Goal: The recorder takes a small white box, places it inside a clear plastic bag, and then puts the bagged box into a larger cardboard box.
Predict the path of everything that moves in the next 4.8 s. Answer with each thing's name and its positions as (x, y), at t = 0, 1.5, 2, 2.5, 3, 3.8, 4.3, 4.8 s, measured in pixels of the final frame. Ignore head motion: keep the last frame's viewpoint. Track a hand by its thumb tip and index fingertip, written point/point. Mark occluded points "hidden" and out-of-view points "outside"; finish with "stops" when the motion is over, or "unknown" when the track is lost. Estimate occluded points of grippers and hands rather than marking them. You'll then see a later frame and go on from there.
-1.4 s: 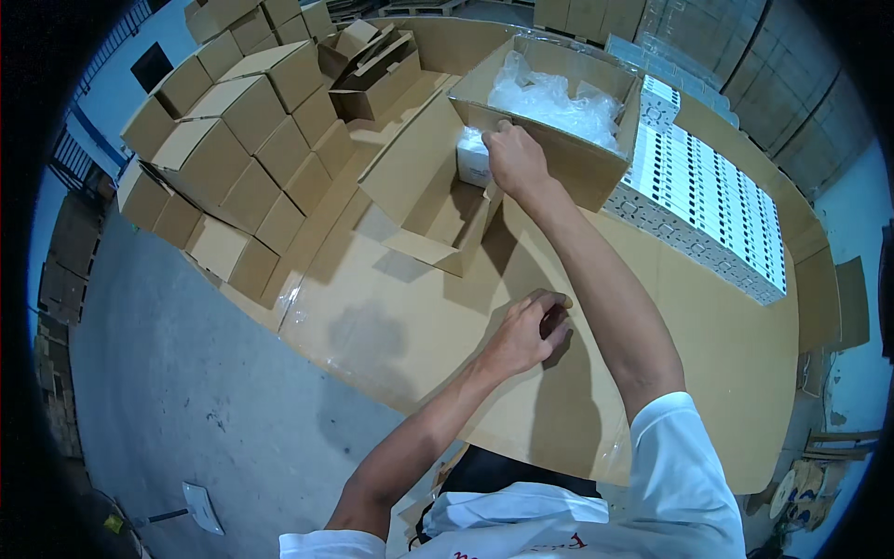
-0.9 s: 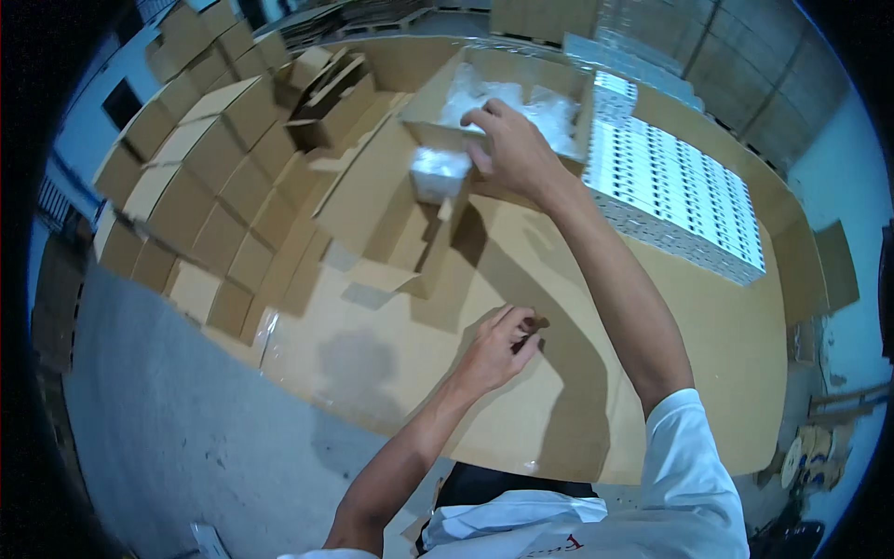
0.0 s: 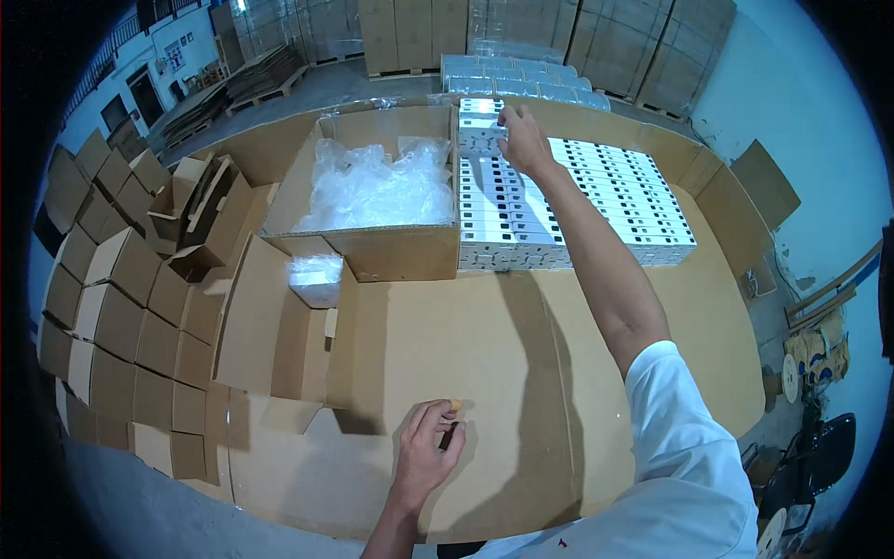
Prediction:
small white box with logo: (482, 136) (481, 422) (494, 392) (494, 382) stops
clear plastic bag: hidden hidden hidden hidden hidden hidden (383, 133) (409, 180)
left hand: (460, 426)/(455, 407) (459, 450)/(446, 422) (478, 427)/(464, 399) (481, 419)/(471, 391) (438, 354)/(420, 323) (408, 148)/(383, 135) (376, 128)/(368, 113) (382, 226)/(352, 195)
right hand: (504, 140)/(502, 120) (516, 466)/(512, 458) (533, 417)/(539, 409) (535, 411)/(538, 401) (528, 407)/(535, 388) (534, 367)/(544, 341) (551, 378)/(562, 347) (560, 419)/(579, 377)

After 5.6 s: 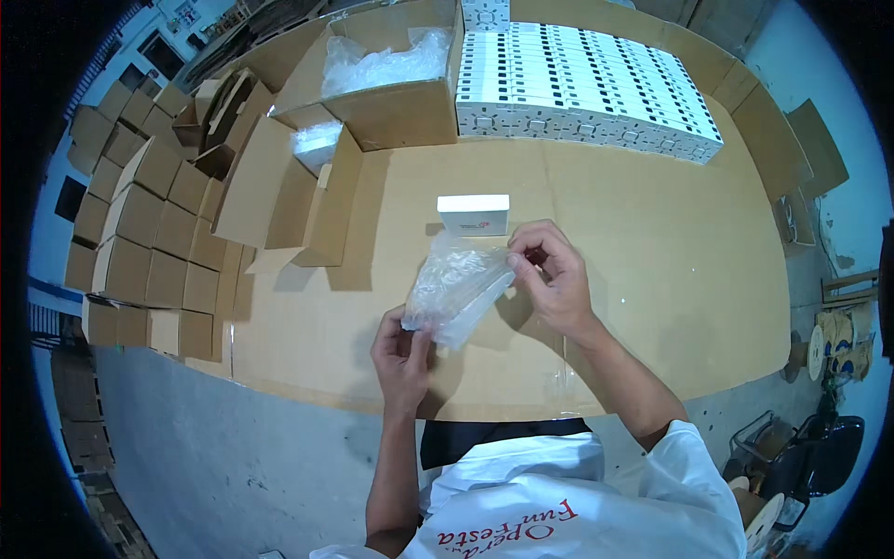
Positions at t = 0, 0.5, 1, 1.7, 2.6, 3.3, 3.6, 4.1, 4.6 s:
small white box with logo: (474, 215) (474, 215) (474, 215) (474, 215) (474, 215) (474, 215) (474, 215) (481, 194) (494, 196)
clear plastic bag: (455, 286) (466, 275) (476, 294) (467, 299) (483, 290) (469, 270) (473, 270) (478, 265) (460, 262)
left hand: (427, 326)/(415, 306) (440, 272)/(430, 236) (465, 261)/(462, 238) (442, 258)/(442, 249) (443, 260)/(440, 234) (465, 316)/(460, 260) (466, 305)/(461, 260) (468, 295)/(462, 246) (455, 286)/(445, 245)
right hand: (508, 262)/(510, 255) (515, 264)/(516, 261) (506, 256)/(508, 255) (504, 254)/(501, 256) (505, 262)/(504, 264) (502, 253)/(492, 240) (505, 210)/(499, 181) (501, 200)/(505, 177) (527, 193)/(542, 178)

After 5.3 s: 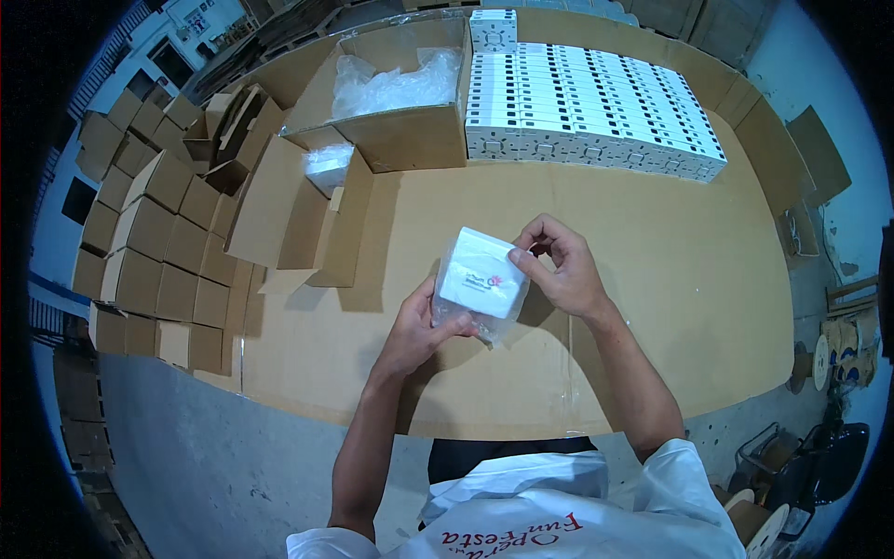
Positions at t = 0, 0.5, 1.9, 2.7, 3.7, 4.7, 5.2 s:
small white box with logo: (483, 274) (457, 269) (456, 289) (455, 299) (468, 297) (483, 282) (317, 196)
clear plastic bag: (479, 288) (458, 276) (455, 288) (454, 298) (467, 297) (482, 282) (317, 196)
left hand: (467, 312)/(465, 278) (444, 288)/(450, 267) (417, 278)/(436, 268) (443, 306)/(440, 278) (443, 300)/(453, 290) (457, 285)/(458, 265) (418, 310)/(402, 279)
right hand: (512, 254)/(521, 251) (488, 289)/(489, 267) (490, 275)/(473, 264) (480, 303)/(469, 285) (499, 295)/(495, 290) (503, 288)/(502, 270) (346, 206)/(350, 194)

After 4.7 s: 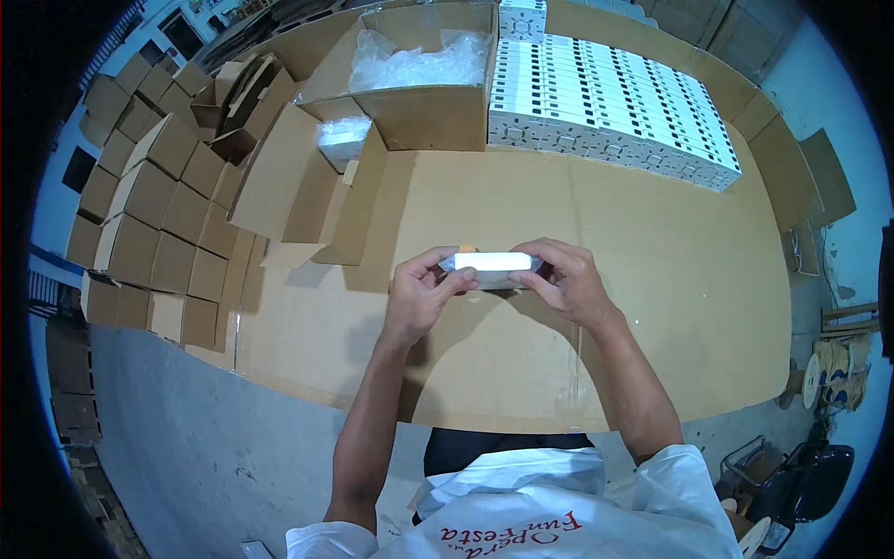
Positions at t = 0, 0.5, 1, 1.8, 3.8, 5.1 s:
small white box with logo: (492, 270) (389, 146) (339, 152) (338, 171) (334, 159) (334, 159)
clear plastic bag: (492, 270) (389, 146) (338, 151) (336, 168) (333, 155) (333, 155)
small white box with logo: hidden hidden hidden hidden (505, 18) (474, 240)
left hand: (464, 270)/(466, 249) (419, 294)/(405, 259) (391, 300)/(384, 287) (389, 302)/(386, 285) (442, 230)/(440, 213) (440, 252)/(429, 219)
right hand: (513, 277)/(514, 258) (354, 174)/(358, 161) (289, 169)/(291, 155) (290, 187)/(285, 177) (518, 4)/outside (498, 261)/(500, 250)

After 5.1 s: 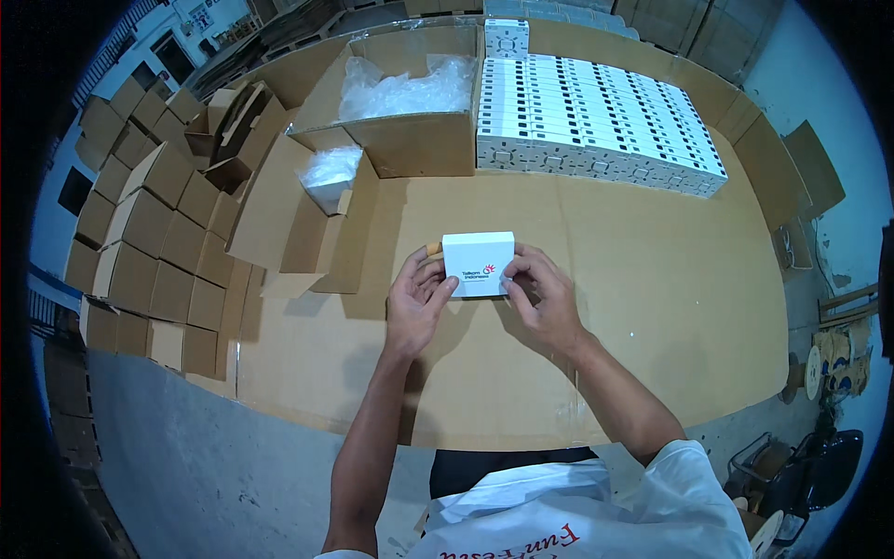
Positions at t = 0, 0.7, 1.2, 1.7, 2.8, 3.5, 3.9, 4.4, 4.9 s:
clear plastic bag: hidden hidden hidden hidden (460, 47) (425, 220) (467, 387) (483, 362) (485, 356)
left hand: (452, 279)/(439, 247) (447, 281)/(439, 253) (423, 242)/(403, 211) (422, 63)/(412, 46) (444, 32)/(438, 18) (400, 201)/(407, 159) (443, 371)/(456, 343) (457, 365)/(451, 312) (449, 350)/(442, 301)
right hand: (508, 284)/(510, 274) (509, 283)/(516, 275) (505, 281)/(511, 255) (515, 248)/(535, 220) (527, 246)/(546, 218) (529, 304)/(556, 236) (507, 379)/(505, 364) (514, 358)/(513, 361) (518, 355)/(516, 356)

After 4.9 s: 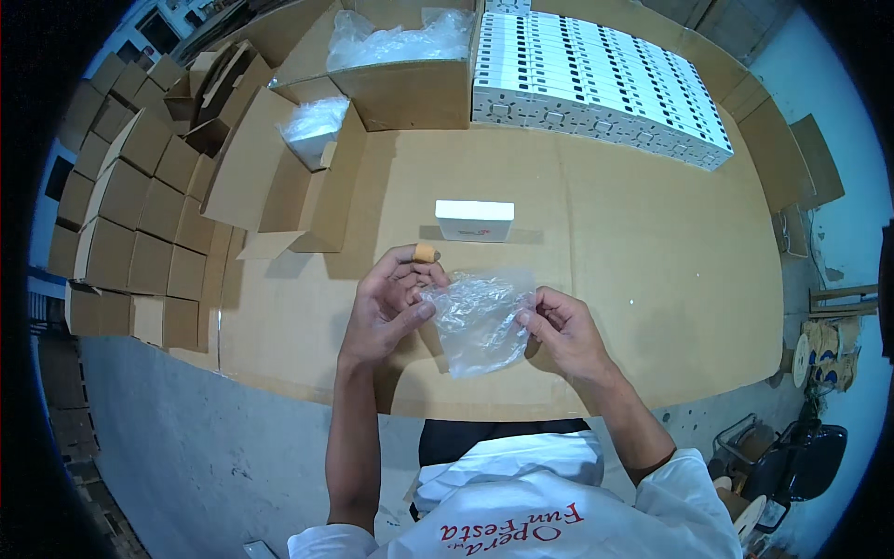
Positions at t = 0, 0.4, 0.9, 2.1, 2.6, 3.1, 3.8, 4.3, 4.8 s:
small white box with logo: (474, 221) (474, 221) (474, 221) (474, 221) (474, 221) (474, 221) (472, 220) (501, 183) (495, 209)
clear plastic bag: (481, 319) (474, 325) (478, 329) (509, 337) (497, 323) (468, 303) (477, 290) stops
left hand: (439, 312)/(431, 255) (432, 320)/(422, 260) (444, 328)/(437, 269) (476, 302)/(482, 287) (465, 306)/(459, 268) (469, 347)/(463, 281) (468, 328)/(475, 289) stops
right hand: (518, 317)/(515, 319) (513, 322)/(510, 324) (501, 312)/(495, 287) (531, 307)/(526, 298) (526, 302)/(525, 297) (510, 303)/(509, 297) (509, 221)/(499, 199) (542, 198)/(554, 183) (547, 218)/(560, 207)

